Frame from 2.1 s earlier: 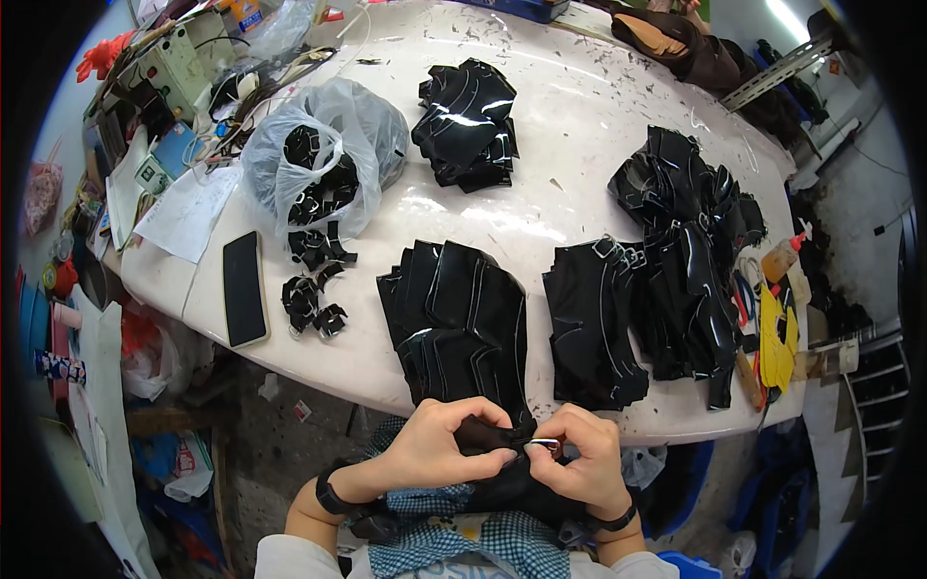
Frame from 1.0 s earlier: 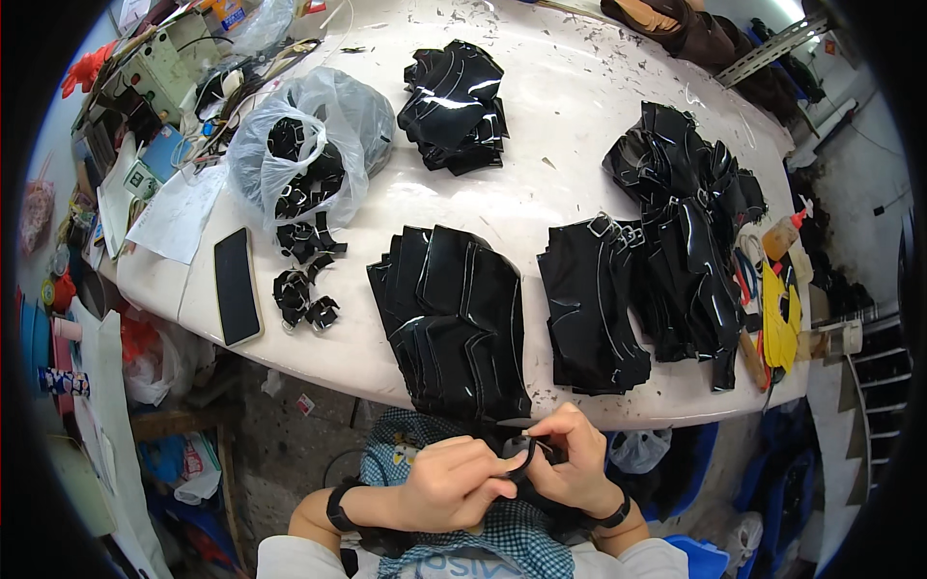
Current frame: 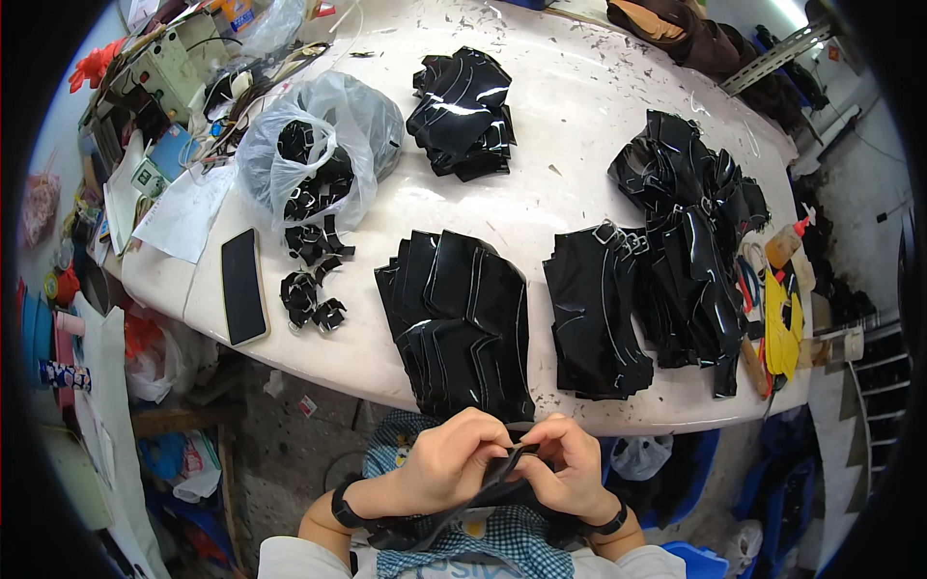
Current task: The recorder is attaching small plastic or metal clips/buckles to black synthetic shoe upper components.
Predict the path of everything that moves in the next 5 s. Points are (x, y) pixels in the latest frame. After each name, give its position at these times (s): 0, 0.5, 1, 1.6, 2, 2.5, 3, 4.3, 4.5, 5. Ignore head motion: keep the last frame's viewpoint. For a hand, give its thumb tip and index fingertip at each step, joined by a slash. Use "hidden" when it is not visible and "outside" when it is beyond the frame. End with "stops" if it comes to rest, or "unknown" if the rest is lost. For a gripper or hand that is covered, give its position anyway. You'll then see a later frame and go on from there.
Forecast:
glossy black shoe upper piece: (485, 489) (492, 473) (505, 470) (594, 303) (599, 312) (621, 317) stops
metal buckle with black strap: (527, 450) (523, 447) (535, 446) (616, 227) (616, 231) (651, 243) stops
metal buckle with black strap: hidden hidden hidden hidden hidden hidden (312, 275) (529, 430) (532, 432) (558, 425)
left hand: (501, 444)/(498, 434) (501, 456)/(508, 428) (506, 459)/(514, 434) (470, 425)/(483, 403) (470, 429)/(481, 420) (468, 420)/(479, 412) (321, 277)/(318, 270) (517, 443)/(511, 425) (510, 439)/(508, 424) (501, 290)/(499, 256)
right hand: (511, 461)/(527, 436) (516, 448)/(536, 435) (529, 448)/(543, 427) (607, 324)/(634, 296) (616, 327)/(636, 303) (638, 340)/(660, 314) (627, 366)/(639, 349) (535, 426)/(544, 421) (526, 439)/(537, 419) (548, 432)/(551, 426)

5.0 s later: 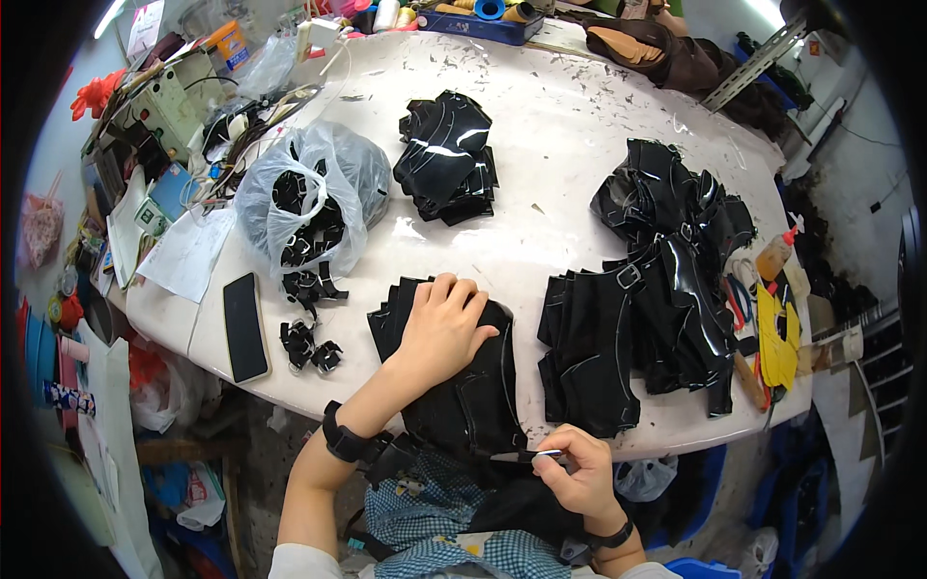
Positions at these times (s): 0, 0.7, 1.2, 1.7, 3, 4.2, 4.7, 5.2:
glossy black shoe upper piece: (481, 369) (462, 428) (457, 430) (472, 427) (483, 480) (472, 516) (466, 490) (483, 491)
metal buckle with black strap: (545, 455) (551, 453) (517, 442) (520, 442) (510, 450) (513, 472) (511, 464) (501, 468)
left hand: (486, 329)/(483, 298) (468, 395)/(459, 368) (429, 399)/(416, 369) (372, 473)/(350, 436) (488, 468)/(480, 436) (490, 466)/(489, 460) (486, 465)/(492, 454) (478, 471)/(491, 451)
right hand: (534, 461)/(538, 455) (544, 456)/(545, 452) (514, 444)/(507, 438) (509, 442)/(508, 434) (505, 456)/(513, 442) (509, 469)/(513, 446) (507, 467)/(507, 453) (506, 462)/(519, 453)

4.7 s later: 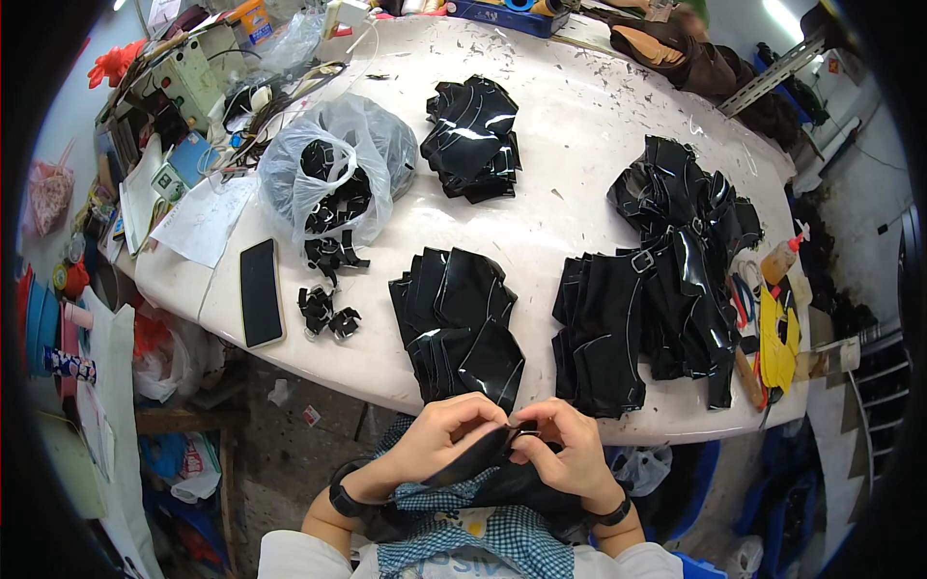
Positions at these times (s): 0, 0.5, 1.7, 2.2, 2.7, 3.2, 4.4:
glossy black shoe upper piece: (475, 460) (492, 462) (608, 331) stops
metal buckle with black strap: (526, 431) (516, 435) (649, 267) stops
metal buckle with black strap: hidden hidden hidden (333, 323) (373, 338) (491, 437) (531, 441)
left hand: (499, 434)/(505, 424) (490, 440)/(504, 421) (487, 438)/(498, 392) (341, 321)/(334, 311) (364, 333)/(367, 321) (479, 424)/(481, 425) (511, 446)/(510, 432)
right hand: (518, 438)/(519, 424) (517, 433)/(531, 424) (633, 342)/(644, 317) (673, 558)/(651, 531) (780, 568)/outside (794, 567)/outside (524, 444)/(529, 429)

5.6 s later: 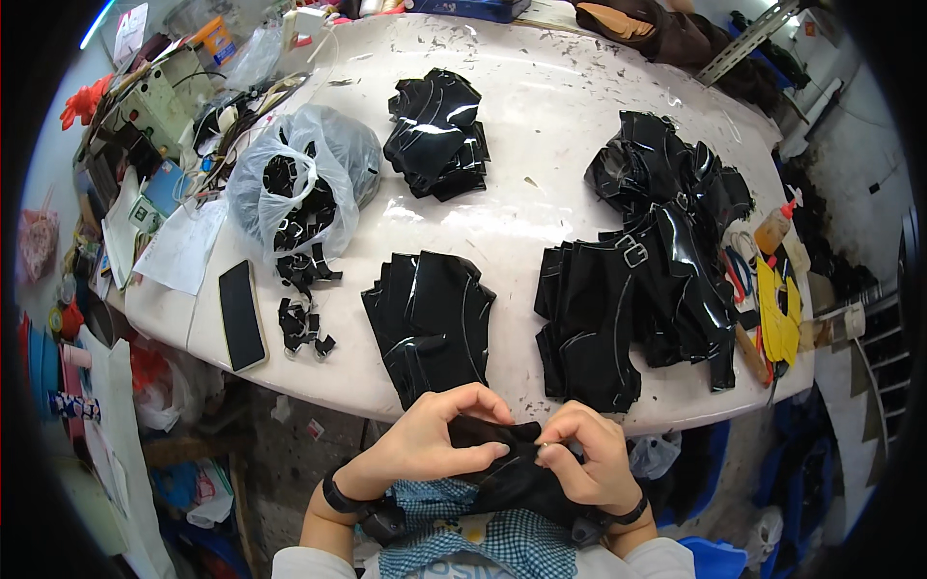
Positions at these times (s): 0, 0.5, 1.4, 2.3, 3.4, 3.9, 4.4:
glossy black shoe upper piece: (495, 460) (493, 461) (497, 464) (475, 493) (501, 475) (497, 478) (500, 466)
metal buckle with black strap: (542, 447) (533, 439) (534, 441) (517, 452) (519, 441) (525, 450) (529, 446)
left hand: (499, 453)/(503, 422) (500, 455)/(506, 421) (506, 454)/(501, 435) (500, 454)/(507, 441) (484, 454)/(501, 429) (501, 465)/(508, 440) (502, 455)/(507, 435)
right hand: (534, 451)/(544, 442) (526, 444)/(536, 440) (521, 449)/(530, 434) (509, 459)/(517, 428) (512, 451)/(534, 424) (529, 443)/(533, 441) (531, 443)/(542, 430)

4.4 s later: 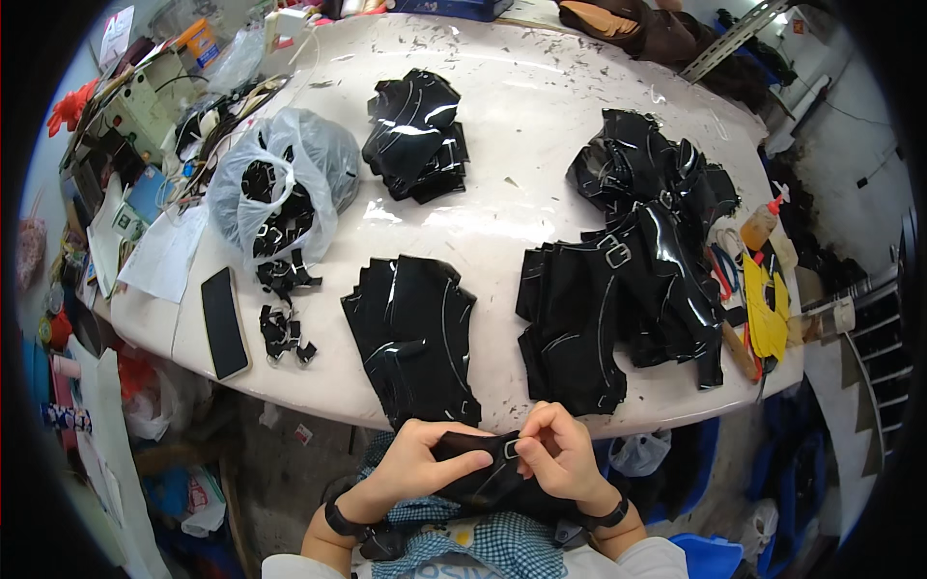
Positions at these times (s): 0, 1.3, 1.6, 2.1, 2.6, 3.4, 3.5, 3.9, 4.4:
glossy black shoe upper piece: (485, 469) (585, 321) stops
metal buckle with black strap: (513, 449) (614, 247) stops
metal buckle with black strap: hidden hidden (310, 291) (288, 327) (476, 422) hidden hidden hidden hidden
left hand: (486, 459)/(491, 438) (311, 294)/(309, 279) (312, 306)/(311, 297) (292, 313)/(292, 310) (461, 411)/(460, 408) (455, 405)/(462, 392) (441, 399)/(448, 387) (435, 369)/(434, 370) (432, 360)/(435, 363)
right hand: (515, 446)/(526, 433) (618, 365)/(630, 341) (602, 379)/(613, 360) (593, 398)/(602, 384) (480, 433)/(485, 393) (462, 421)/(466, 408) (455, 417)/(461, 405) (548, 479)/(536, 429) (745, 315)/(745, 313)

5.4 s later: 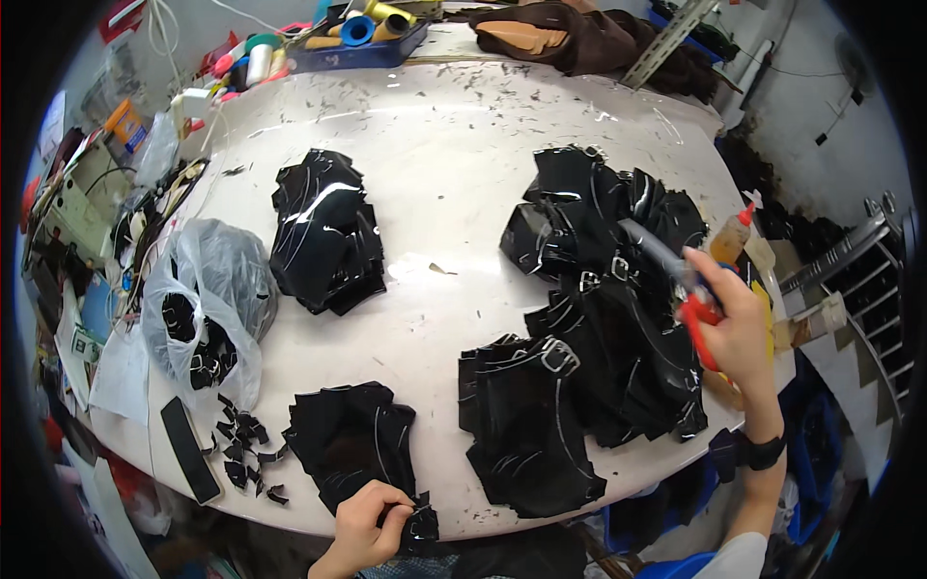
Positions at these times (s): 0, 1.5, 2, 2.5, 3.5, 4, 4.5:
scissors with red and blue handles: (687, 282) hidden (592, 235) (514, 255) (511, 259) (519, 238) (775, 450)
left hand: (407, 501)/(407, 503) (406, 504)/(400, 504) (426, 520)/(419, 516) (421, 520)/(418, 517) unknown

